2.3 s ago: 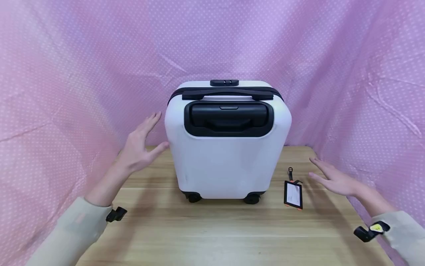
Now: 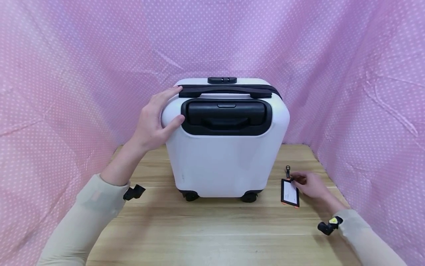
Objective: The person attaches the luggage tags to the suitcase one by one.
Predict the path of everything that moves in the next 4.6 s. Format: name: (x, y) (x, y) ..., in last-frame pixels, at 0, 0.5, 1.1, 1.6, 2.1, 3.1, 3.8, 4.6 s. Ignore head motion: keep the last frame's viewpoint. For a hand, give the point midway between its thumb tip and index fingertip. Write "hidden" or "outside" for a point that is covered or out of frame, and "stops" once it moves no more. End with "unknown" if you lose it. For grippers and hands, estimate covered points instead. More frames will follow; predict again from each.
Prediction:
orange luggage tag with black strap: (290, 192) (291, 192) (294, 187) (295, 178) (298, 165) (304, 142) (310, 125) (302, 116)
right hand: (292, 181) (293, 182) (301, 175) (301, 167) (304, 154) (312, 126) (321, 105) (317, 90)

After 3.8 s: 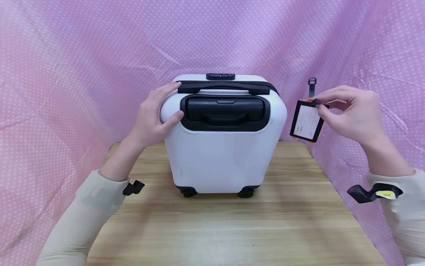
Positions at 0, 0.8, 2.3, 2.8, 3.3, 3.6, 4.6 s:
orange luggage tag with black strap: (307, 122) (300, 113) (257, 137) (254, 148) (244, 159) (249, 161) (269, 164)
left hand: (178, 97) (185, 93) (252, 115) (252, 113) (251, 113) (254, 119) (233, 103)
right hand: (318, 102) (314, 87) (262, 112) (259, 127) (263, 129) (266, 132) (278, 138)

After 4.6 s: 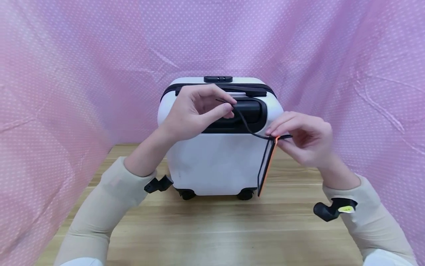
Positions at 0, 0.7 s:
orange luggage tag with black strap: (267, 166) (285, 129)
left hand: (230, 105) (192, 85)
right hand: (275, 139) (281, 100)

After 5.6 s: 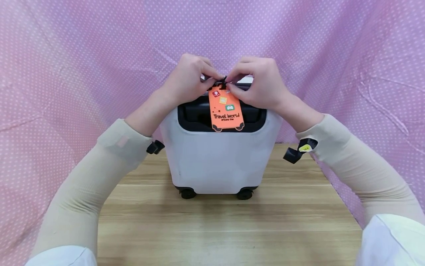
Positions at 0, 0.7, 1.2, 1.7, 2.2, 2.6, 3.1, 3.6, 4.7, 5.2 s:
right hand: (227, 81) (224, 77) (224, 78) (226, 76) (227, 75) (228, 73) (230, 70) (232, 68) (237, 67) (233, 59)

